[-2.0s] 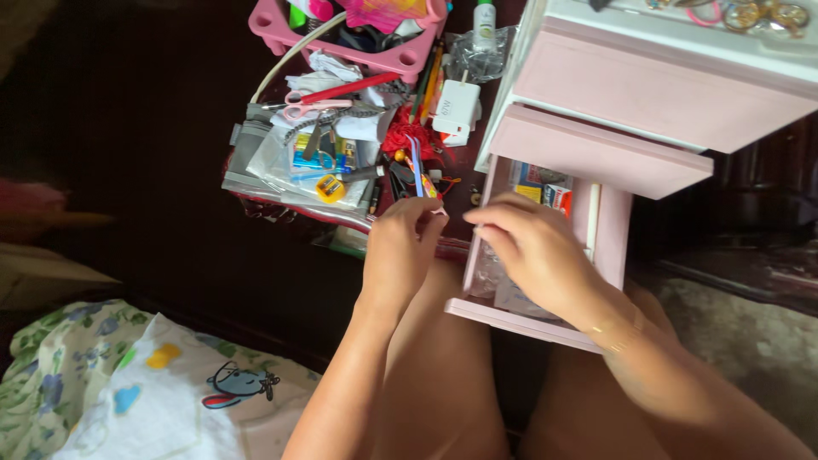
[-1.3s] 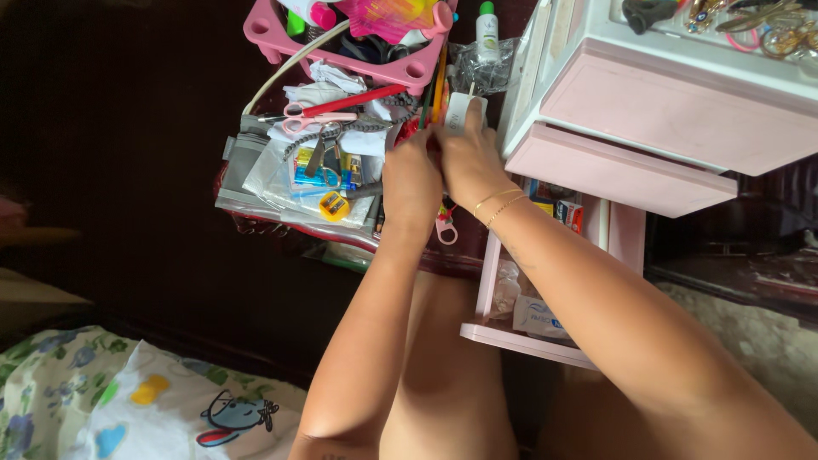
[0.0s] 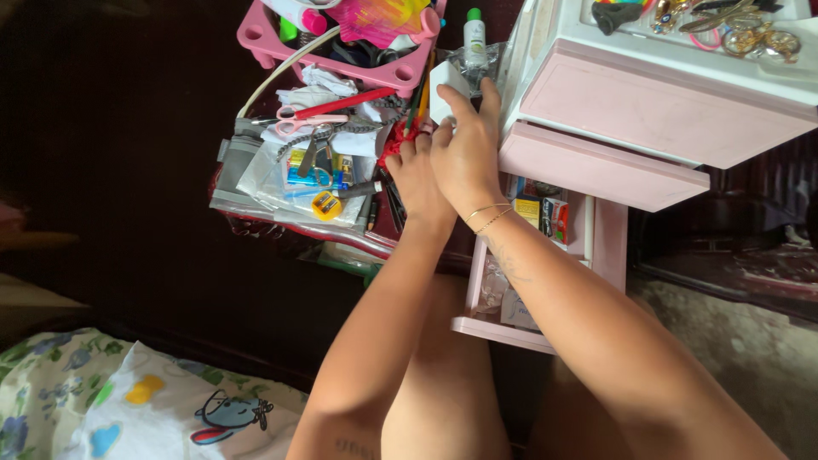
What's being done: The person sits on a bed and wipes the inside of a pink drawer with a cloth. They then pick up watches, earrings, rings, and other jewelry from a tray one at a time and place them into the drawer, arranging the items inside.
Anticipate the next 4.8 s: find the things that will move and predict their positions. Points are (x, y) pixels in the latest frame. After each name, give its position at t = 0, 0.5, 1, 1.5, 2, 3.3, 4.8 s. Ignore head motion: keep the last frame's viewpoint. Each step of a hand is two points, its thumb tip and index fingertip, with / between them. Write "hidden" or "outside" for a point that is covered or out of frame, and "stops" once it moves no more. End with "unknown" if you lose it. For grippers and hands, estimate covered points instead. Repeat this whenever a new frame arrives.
white USB charger: (447, 89) (443, 138) (440, 167) stops
thumb tacks box with green sticker: hidden (400, 202) (420, 225) (571, 294) (604, 258) (573, 251) (566, 230)
left hand: (453, 156)/(440, 128) (402, 221)/(379, 192) (416, 252)/(397, 211) (561, 318)/(563, 264) (538, 267)/(555, 256) (544, 256)/(559, 233) (442, 231)/(435, 213)
right hand: (450, 126)/(443, 89) (439, 177)/(424, 151) (475, 226)/(464, 197) (585, 328)/(587, 268) (606, 286)/(625, 272) (600, 273)/(580, 257) (532, 295)/(530, 276)

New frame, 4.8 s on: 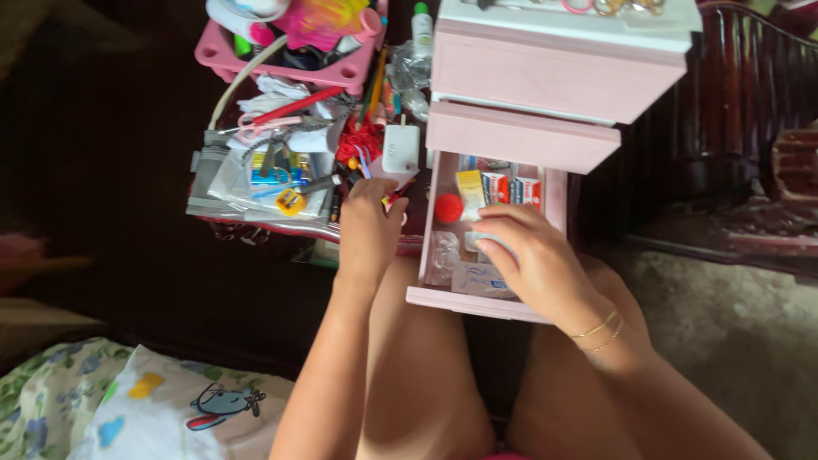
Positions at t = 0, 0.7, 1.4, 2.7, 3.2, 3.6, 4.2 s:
white USB charger: (400, 148) (400, 148) (400, 148) (389, 144) (383, 140) (378, 136) (381, 122)
small pink paper note: (390, 175) (373, 171) (373, 181) (329, 179) (368, 157) hidden hidden
left hand: (402, 200)/(394, 184) (380, 223)/(365, 203) (360, 203)/(350, 190) (328, 191)/(328, 179) (365, 180)/(373, 170) (380, 173)/(384, 168) (375, 166)/(376, 158)
right hand: (479, 243)/(476, 225) (399, 182)/(396, 183) (394, 174)/(392, 177) (401, 177)/(380, 167) (380, 141)/(380, 133) (383, 138)/(377, 129) (390, 149)/(381, 142)

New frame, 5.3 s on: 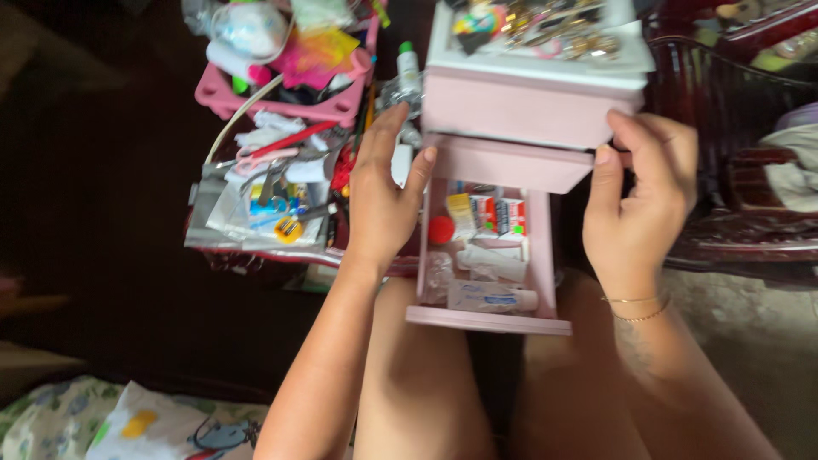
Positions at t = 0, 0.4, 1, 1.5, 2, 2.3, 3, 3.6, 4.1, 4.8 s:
large pink plastic drawer: (530, 110) (508, 115) (513, 132) (507, 184) (498, 210) (494, 214) (519, 207) stops
silver hoop earring: hidden hidden hidden (597, 44) (597, 44) (597, 44) (597, 44) (595, 33) (594, 24) (593, 23)
left hand: (428, 153)/(400, 108) (451, 130)/(403, 86) (432, 173)/(390, 131) (384, 254)/(367, 221) (372, 305)/(361, 273) (374, 313)/(359, 270) (533, 71)/(534, 65) (556, 53)/(547, 52) (564, 40)/(547, 36) (552, 26)/(554, 16)
right hand: (598, 146)/(606, 121) (593, 150)/(607, 108) (602, 205)/(612, 163) (612, 297)/(627, 262) (601, 349)/(612, 324) (598, 354)/(603, 326) (626, 70)/(623, 60) (590, 60)/(595, 61) (601, 27)/(589, 34) (600, 30)/(589, 17)

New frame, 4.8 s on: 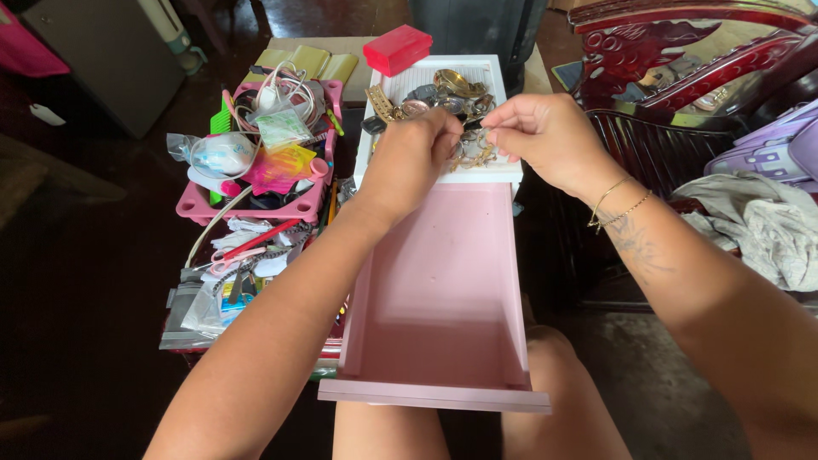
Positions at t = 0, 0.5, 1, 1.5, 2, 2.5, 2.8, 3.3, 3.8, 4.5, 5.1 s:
silver hoop earring: (486, 133) (481, 131) (482, 130) (487, 132) (503, 131) (489, 132) (483, 108) (494, 111) (501, 108) (470, 162) (467, 293)
silver hoop earring: hidden hidden hidden hidden hidden (452, 125) (470, 112) hidden hidden (464, 169) (462, 291)
thin gold chain jewelry: (470, 156) (467, 152) (465, 163) (457, 165) (450, 167) (448, 164) (459, 153) (471, 151) (450, 158) (449, 163) (447, 168)
left hand: (453, 140)/(453, 132) (448, 132)/(450, 126) (465, 150)/(468, 137) (449, 127)/(454, 130) (452, 117)/(455, 115) (451, 122)/(450, 103) (467, 116)/(469, 101) (461, 118)/(470, 97) (445, 126)/(450, 102) (462, 171)/(466, 161) (464, 296)/(463, 290)
right hand: (493, 137)/(485, 127) (488, 125)/(479, 117) (488, 131)/(485, 116) (494, 132)/(492, 120) (509, 130)/(509, 120) (503, 132)/(499, 120) (500, 114)/(495, 101) (499, 110)/(501, 101) (505, 108)/(509, 98) (481, 165)/(487, 155) (493, 269)/(488, 259)

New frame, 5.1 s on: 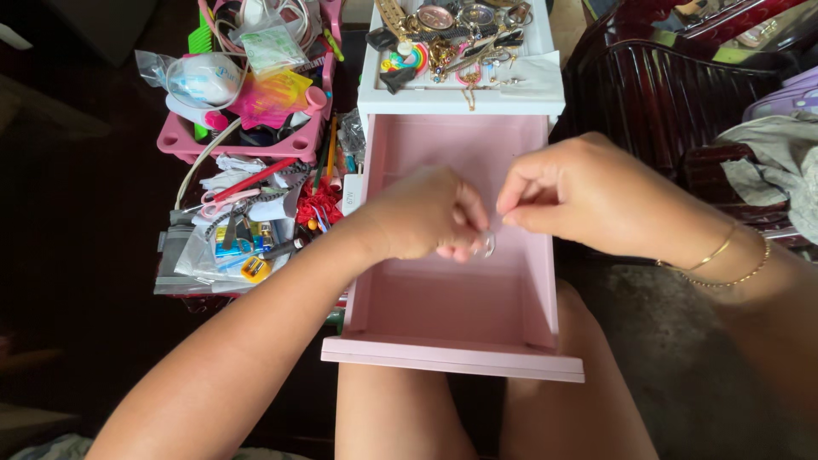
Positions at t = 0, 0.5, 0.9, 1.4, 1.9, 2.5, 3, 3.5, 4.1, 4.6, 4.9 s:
silver hoop earring: (484, 244) (484, 292) stops
silver hoop earring: (479, 241) (478, 289) stops
small silver stud earring: hidden hidden hidden hidden hidden (516, 106) (485, 147) (473, 134) (484, 124) (493, 115) (490, 118)
small silver stud earring: hidden hidden hidden hidden hidden hidden hidden (481, 60) (497, 56) (490, 103) hidden
left hand: (480, 246)/(477, 239) (483, 298)/(473, 285) (453, 139)/(464, 136) (469, 69)/(478, 61) (453, 59)/(466, 45) (496, 114)/(494, 94) (486, 144)/(483, 127) (473, 147)/(470, 127) (476, 134)/(487, 110) (481, 118)/(502, 91) (469, 127)/(492, 94)
right hand: (515, 216)/(510, 205) (535, 175)/(529, 167) (546, 107)/(541, 97) (513, 75)/(507, 72) (509, 71)/(509, 61) (531, 99)/(535, 88) (532, 82)/(534, 75) (487, 68)/(491, 54) (514, 57)/(521, 40) (508, 97)/(507, 82) (543, 31)/(540, 24)

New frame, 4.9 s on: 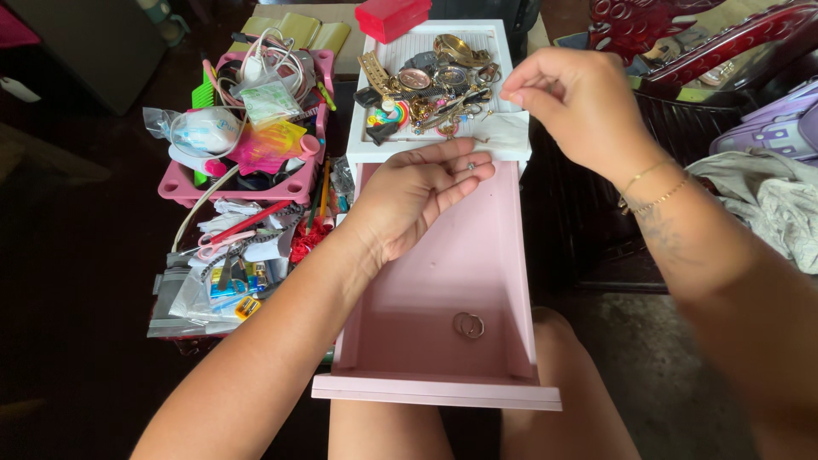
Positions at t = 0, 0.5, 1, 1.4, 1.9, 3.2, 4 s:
small silver stud earring: (470, 166) (466, 174) (464, 177) (463, 235) hidden (452, 359) (452, 359)
tiny metal earring: hidden (485, 109) (482, 113) (481, 226) hidden (479, 366) (479, 366)
left hand: (453, 173)/(473, 144) (443, 188)/(469, 151) (445, 185)/(469, 154) (459, 236)/(481, 227) (443, 320)/(460, 310) (429, 303)/(456, 299) (425, 205)/(432, 194)
right hand: (513, 95)/(511, 89) (494, 110)/(491, 99) (491, 114)/(489, 106) (507, 231)/(496, 221) (491, 318)/(481, 321) (479, 315)/(470, 321) (488, 203)/(476, 199)

